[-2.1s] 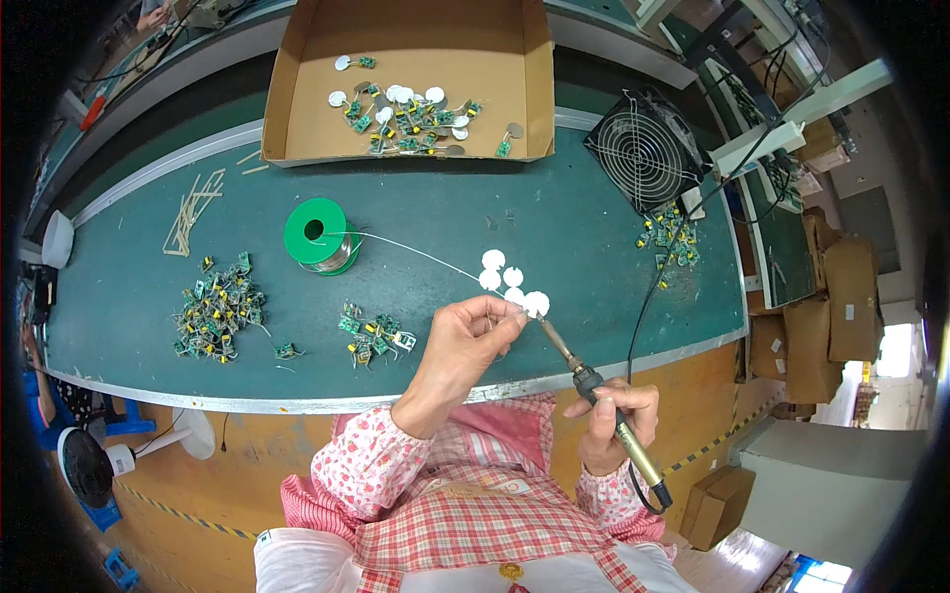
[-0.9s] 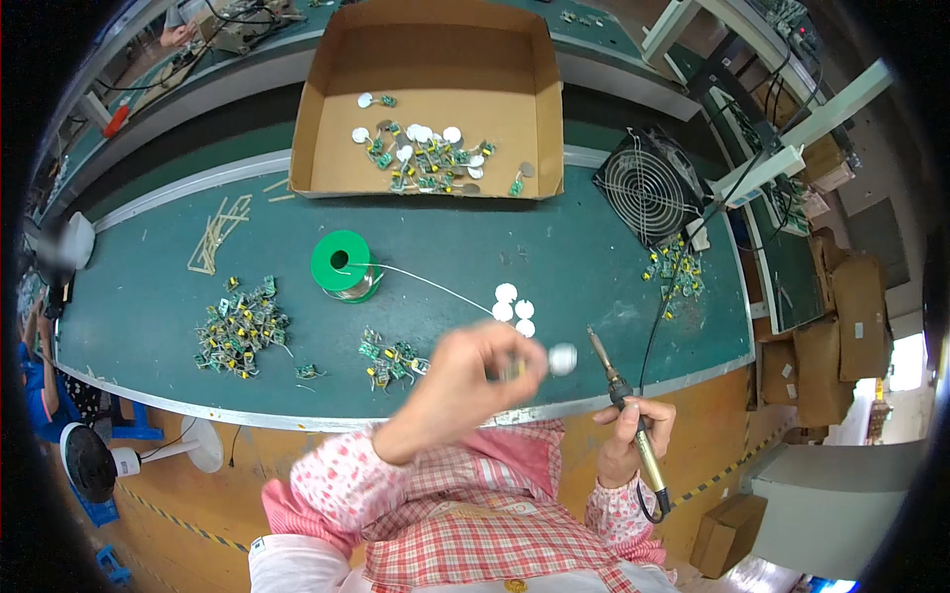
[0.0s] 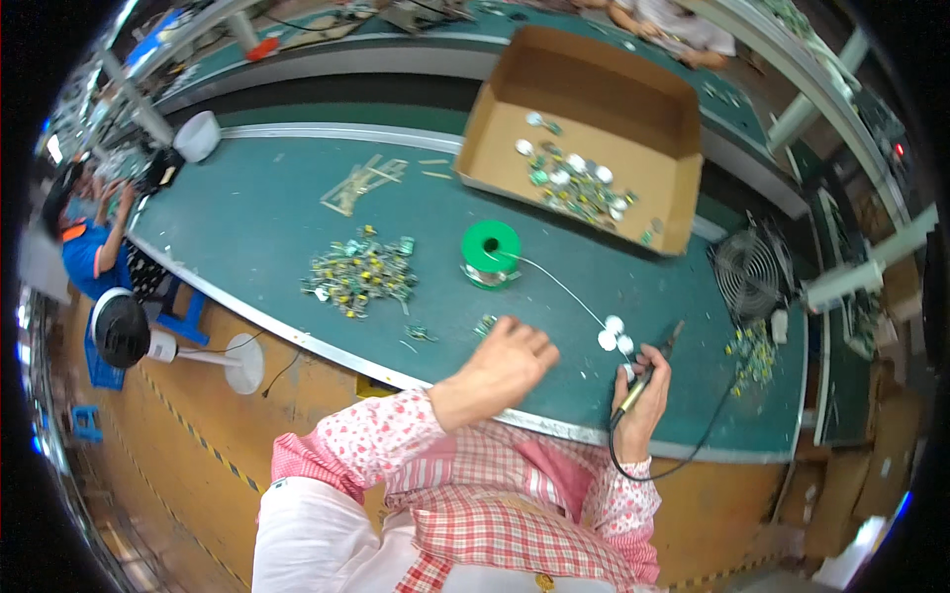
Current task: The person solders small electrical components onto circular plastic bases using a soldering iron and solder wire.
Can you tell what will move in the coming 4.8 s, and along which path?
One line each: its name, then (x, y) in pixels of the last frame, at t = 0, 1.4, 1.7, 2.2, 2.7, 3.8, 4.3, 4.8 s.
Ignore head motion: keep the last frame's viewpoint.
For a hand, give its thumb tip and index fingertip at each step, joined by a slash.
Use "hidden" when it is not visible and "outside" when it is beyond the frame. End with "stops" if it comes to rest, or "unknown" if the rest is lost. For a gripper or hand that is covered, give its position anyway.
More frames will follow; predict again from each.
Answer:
soldering iron: (647, 374) (655, 413) (642, 421) (655, 429) (656, 395) (664, 415) (663, 413) (675, 449)
white round plastic base: (628, 372) (642, 380) (642, 380) (642, 380) (635, 389) (632, 404) (628, 404) (632, 378)
small green circuit board with wires: hidden (608, 400) (604, 416) (613, 418) (591, 398) (596, 399) (595, 396) (598, 372)
left hand: (523, 369)/(541, 357) (596, 410)/(601, 392) (596, 419)/(605, 403) (615, 424)/(619, 414) (602, 398)/(602, 397) (616, 403)/(618, 398) (615, 403)/(616, 399) (615, 377)/(617, 376)
right hand: (624, 369)/(645, 348) (633, 408)/(652, 397) (617, 413)/(637, 404) (629, 420)/(648, 417) (633, 393)/(650, 386) (635, 405)/(657, 401) (632, 405)/(654, 401) (671, 441)/(680, 431)

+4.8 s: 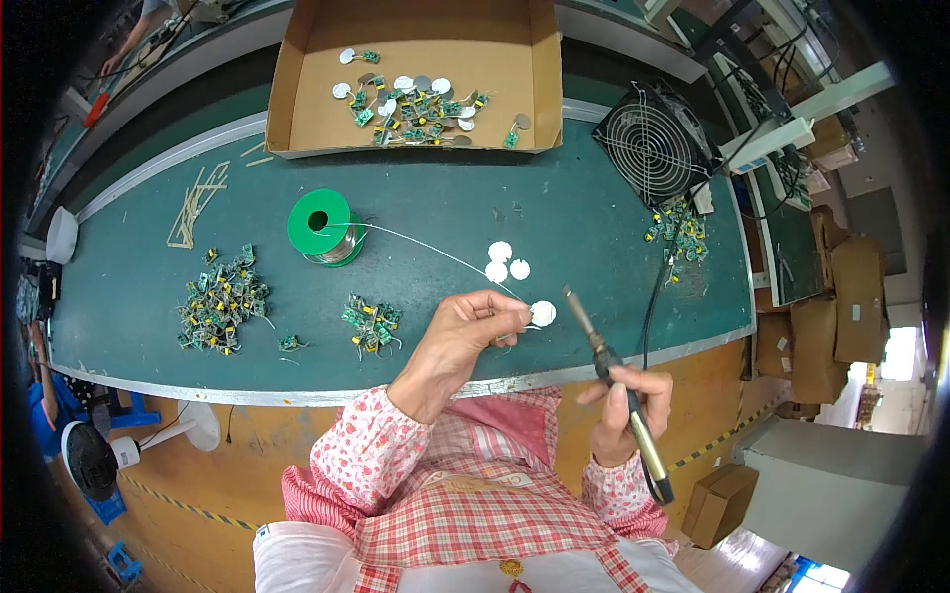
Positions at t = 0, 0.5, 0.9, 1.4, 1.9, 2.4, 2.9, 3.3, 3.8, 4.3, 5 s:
soldering iron: (617, 385) (596, 396) (577, 403) (587, 340) (587, 340) (590, 340) (590, 335) (619, 374) (595, 391) (601, 391) (576, 293)
white round plastic base: (542, 313) (542, 310) (539, 311) (544, 336) (543, 338) (547, 339) (547, 332) (535, 306) (531, 295) (527, 298) hidden
small green circuit board with wires: (500, 316) (499, 314) (498, 315) (504, 341) (506, 347) (509, 348) (506, 348) (493, 326) (490, 318) (487, 319) hidden
left hand: (522, 316)/(525, 312) (521, 314)/(523, 309) (519, 316)/(522, 312) (525, 340)/(526, 335) (530, 356)/(529, 354) (533, 352)/(529, 355) (530, 346)/(525, 343) (524, 320)/(526, 318) (521, 307)/(523, 309) (517, 313)/(520, 314) (421, 192)/(405, 161)
right hand: (609, 378)/(618, 362) (595, 396)/(598, 381) (569, 397)/(578, 388) (549, 343)/(577, 319) (553, 340)/(574, 320) (555, 340)/(579, 319) (556, 334)/(577, 313) (606, 365)/(616, 359) (594, 387)/(597, 380) (593, 386)/(598, 380) (547, 292)/(558, 282)

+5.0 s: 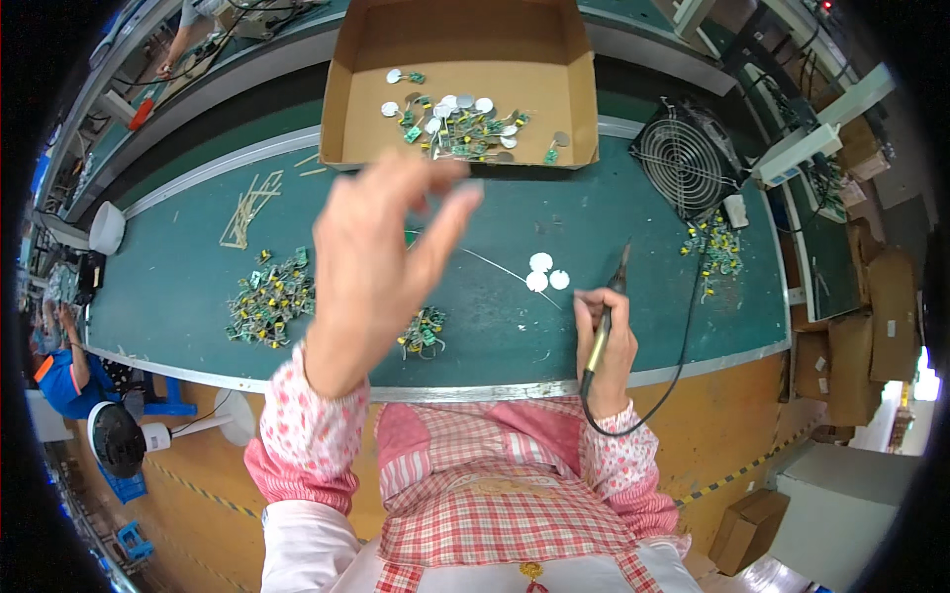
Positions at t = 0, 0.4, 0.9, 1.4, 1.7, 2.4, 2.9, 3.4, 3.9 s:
soldering iron: (610, 304) (588, 298) (614, 362) (624, 359) (622, 368) (638, 318) (618, 328) (624, 346) (622, 342)
white round plastic base: (560, 279) (565, 296) (602, 314) (602, 314) (602, 314) (600, 314) (575, 334) (577, 353) (579, 349)
small green circuit board with wires: hidden hidden (504, 342) (564, 376) (562, 365) (538, 362) (536, 349) stops
left hand: (462, 203)/(448, 175) (417, 351)/(430, 337) (492, 339)/(489, 330) (552, 368)/(551, 362) (544, 359)/(551, 352) (546, 358)/(549, 350) (553, 345)/(551, 342) (561, 351)/(561, 345) (563, 347)/(564, 343)
right hand: (583, 303)/(593, 293) (567, 303)/(574, 290) (572, 358)/(593, 347) (575, 358)/(604, 344) (566, 371)/(602, 361) (606, 324)/(621, 316) (582, 329)/(599, 320) (584, 348)/(601, 343) (588, 344)/(600, 335)

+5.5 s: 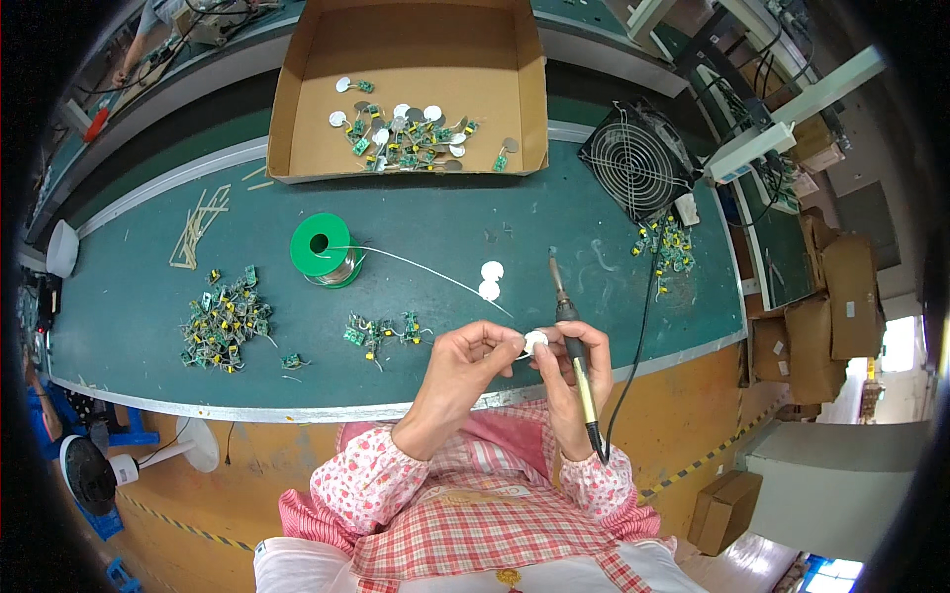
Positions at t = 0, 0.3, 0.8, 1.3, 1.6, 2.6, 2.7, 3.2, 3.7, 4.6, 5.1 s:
soldering iron: (573, 344) (577, 354) (580, 355) (578, 358) (578, 359) (584, 393) (580, 396) (615, 390) (598, 353) (557, 314) (569, 361)
white round plastic base: (536, 342) (541, 351) (545, 356) (542, 358) (542, 359) (515, 310) (515, 312) (518, 323) hidden hidden hidden
white round plastic base: (488, 291) (488, 291) (488, 291) (488, 291) (488, 291) (488, 291) (488, 291) (488, 291) (488, 291) (528, 320) (528, 334)
small green circuit board with wires: (499, 353) (502, 364) (500, 367) (501, 368) (499, 368) (474, 329) (474, 331) (476, 338) hidden hidden hidden
small green circuit board with wires: hidden hidden hidden hidden hidden hidden hidden hidden hidden (438, 322) (508, 379)
left hand: (516, 339)/(517, 338) (526, 367)/(524, 367) (527, 366)/(522, 365) (525, 371)/(522, 360) (523, 370)/(521, 363) (506, 326)/(507, 325) (506, 326)/(507, 327) (507, 337)/(508, 336) (444, 257)/(430, 223) (433, 334)/(432, 322) (505, 369)/(507, 361)
right hand: (544, 347)/(564, 324) (548, 350)/(564, 333) (551, 354)/(565, 339) (549, 357)/(559, 343) (548, 356)/(555, 339) (577, 391)/(575, 384) (574, 394)/(572, 386) (617, 391)/(611, 379) (587, 349)/(584, 338) (531, 323)/(543, 318) (522, 367)/(541, 355)

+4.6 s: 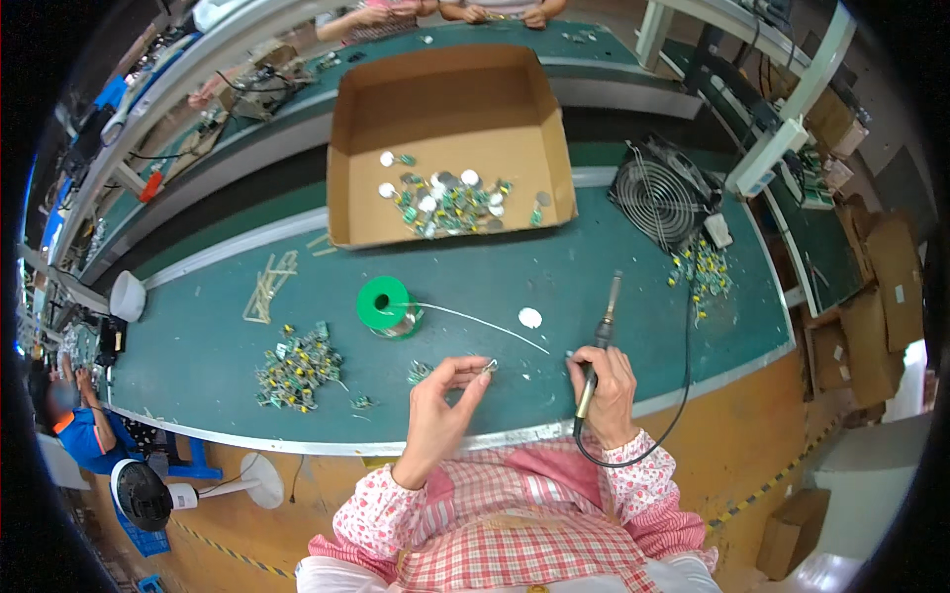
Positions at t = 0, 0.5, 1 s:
soldering iron: (598, 350) (610, 392) (652, 367)
small green circuit board with wires: (488, 366) (554, 414) (541, 402)
left hand: (485, 377)/(483, 367) (551, 405)/(553, 397) (538, 404)/(538, 393)
right hand: (576, 361)/(585, 355) (566, 402)/(584, 389) (606, 371)/(622, 370)

